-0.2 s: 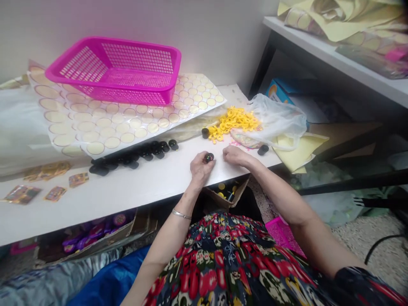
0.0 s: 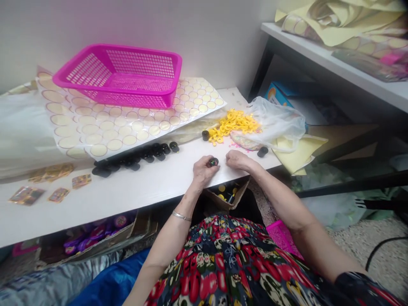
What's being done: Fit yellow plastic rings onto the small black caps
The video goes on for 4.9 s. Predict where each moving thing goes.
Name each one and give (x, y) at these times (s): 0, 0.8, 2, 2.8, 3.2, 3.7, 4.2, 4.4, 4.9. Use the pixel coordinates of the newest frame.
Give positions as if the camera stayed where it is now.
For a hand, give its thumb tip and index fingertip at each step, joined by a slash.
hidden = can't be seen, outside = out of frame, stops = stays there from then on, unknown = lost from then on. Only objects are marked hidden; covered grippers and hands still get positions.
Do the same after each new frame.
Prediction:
yellow plastic ring: hidden hidden hidden (220, 140) (223, 162) (220, 160) (225, 160) (225, 157) (212, 159)
right hand: (230, 164)/(228, 164) (229, 162)/(227, 163) (218, 162)/(215, 163) (222, 141)/(221, 141) (233, 154)/(229, 155) (224, 162)/(222, 163) (225, 162)/(226, 161) (224, 160)/(225, 159) (216, 164)/(213, 163)

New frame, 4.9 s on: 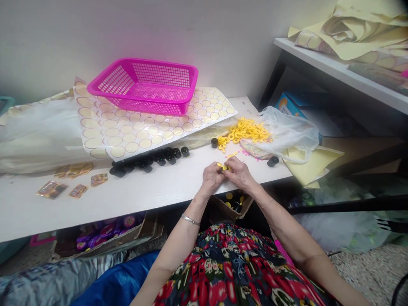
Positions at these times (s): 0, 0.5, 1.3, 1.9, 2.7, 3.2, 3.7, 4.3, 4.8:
small black cap: (221, 170) (222, 171) (224, 171) (226, 172) (226, 171) (230, 174) (236, 191) (245, 207) (246, 204)
yellow plastic ring: (222, 166) (223, 167) (223, 165) (227, 169) (226, 169) (230, 170) (237, 190) (251, 208) (251, 206)
left hand: (226, 173)/(226, 174) (227, 174)/(224, 177) (229, 165)/(226, 171) (228, 164)/(222, 169) (227, 161)/(224, 170) (237, 177)/(233, 170) (238, 199)/(246, 187) (248, 215)/(258, 212) (246, 211)/(262, 203)
right hand: (225, 171)/(223, 169) (224, 172)/(223, 170) (227, 168)/(225, 167) (227, 166)/(228, 167) (227, 162)/(227, 165) (232, 167)/(233, 169) (243, 177)/(236, 185) (255, 220)/(239, 200) (253, 213)/(240, 195)

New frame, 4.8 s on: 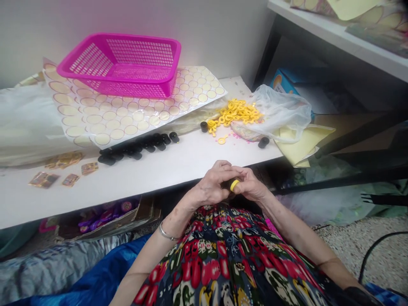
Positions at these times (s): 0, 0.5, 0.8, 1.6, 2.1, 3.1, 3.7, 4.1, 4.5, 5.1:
small black cap: (229, 183) (230, 186) (229, 184) (219, 183) hidden hidden hidden hidden hidden hidden
yellow plastic ring: (234, 184) (234, 192) (234, 186) (223, 187) (219, 187) hidden hidden hidden hidden hidden
small black cap: (174, 137) (174, 137) (174, 137) hidden hidden (205, 149) stops
left hand: (229, 190)/(245, 181) (230, 194)/(240, 178) (222, 187)/(235, 177) (182, 140)/(184, 138) (174, 138)/(176, 136) (211, 154)/(206, 144) (211, 153)/(211, 150) (210, 153)/(211, 151) (211, 153)/(211, 150) (214, 155)/(211, 149)
right hand: (234, 191)/(224, 175) (234, 205)/(225, 176) (242, 190)/(226, 174) (228, 189)/(219, 185) (225, 185)/(219, 182) (215, 140)/(216, 142) (207, 146)/(208, 149) (208, 147)/(206, 149) (206, 147)/(205, 150) (227, 136)/(225, 138)

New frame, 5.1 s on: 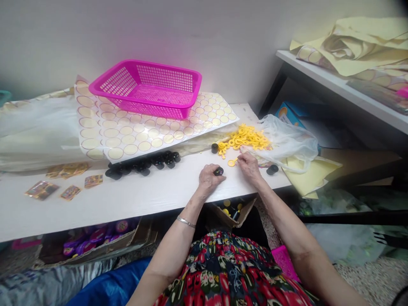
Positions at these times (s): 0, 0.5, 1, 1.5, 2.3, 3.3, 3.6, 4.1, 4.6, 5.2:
yellow plastic ring: (232, 162) (232, 162) (232, 162) (232, 162) (232, 162) (231, 163) (231, 164) (231, 170) (231, 176) (221, 170)
right hand: (240, 160)/(238, 162) (242, 157)/(238, 156) (242, 158)/(239, 159) (240, 173)/(238, 175) (236, 175)/(234, 177) (226, 167)/(225, 166) (231, 165)/(231, 162) (236, 161)/(234, 165) (230, 171)/(232, 170) (220, 173)/(220, 170)

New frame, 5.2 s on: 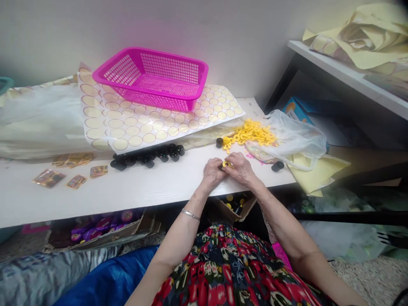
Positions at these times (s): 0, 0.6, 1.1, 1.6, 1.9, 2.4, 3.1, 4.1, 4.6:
small black cap: (222, 167) (223, 168) (225, 169) (227, 169) (227, 169) hidden hidden (254, 209) (253, 212)
yellow plastic ring: (225, 164) (223, 164) (226, 168) (228, 166) (228, 166) (229, 163) (231, 170) (259, 207) (259, 214)
left hand: (227, 171)/(226, 168) (224, 170)/(227, 166) (227, 163)/(229, 164) (227, 160)/(228, 164) (227, 160)/(227, 164) (229, 159)/(224, 166) (236, 183)/(232, 171) (260, 212)/(262, 212) (261, 221)/(263, 214)
right hand: (225, 167)/(224, 164) (225, 167)/(222, 167) (226, 163)/(225, 163) (227, 157)/(227, 164) (226, 157)/(227, 163) (224, 164)/(230, 163) (227, 172)/(231, 171) (256, 213)/(253, 195) (258, 226)/(247, 200)

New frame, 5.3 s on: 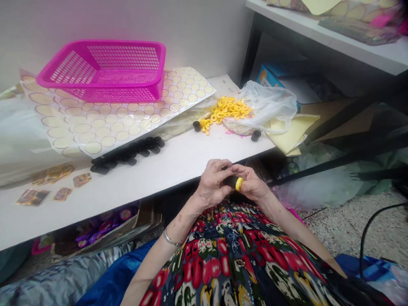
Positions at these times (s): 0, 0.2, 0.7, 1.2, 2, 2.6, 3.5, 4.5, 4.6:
small black cap: (233, 181) (234, 184) (231, 176) (224, 176) (230, 182) (219, 180) hidden hidden hidden
yellow plastic ring: (239, 184) (240, 187) (236, 176) (233, 176) (236, 181) hidden hidden hidden hidden
small black cap: (156, 150) (156, 150) (156, 150) (156, 150) (156, 150) (156, 150) (180, 154) (202, 147) (202, 147)
left hand: (232, 185)/(240, 171) (231, 185)/(241, 176) (222, 180)/(234, 170) (230, 184)/(228, 174) (226, 189)/(233, 176) (161, 158)/(157, 156) (186, 155)/(181, 151) (206, 150)/(203, 146) (206, 150)/(203, 146)
right hand: (242, 188)/(230, 172) (241, 193)/(231, 174) (237, 184)/(226, 170) (230, 185)/(228, 168) (234, 187)/(226, 175) (222, 182)/(221, 182) unknown

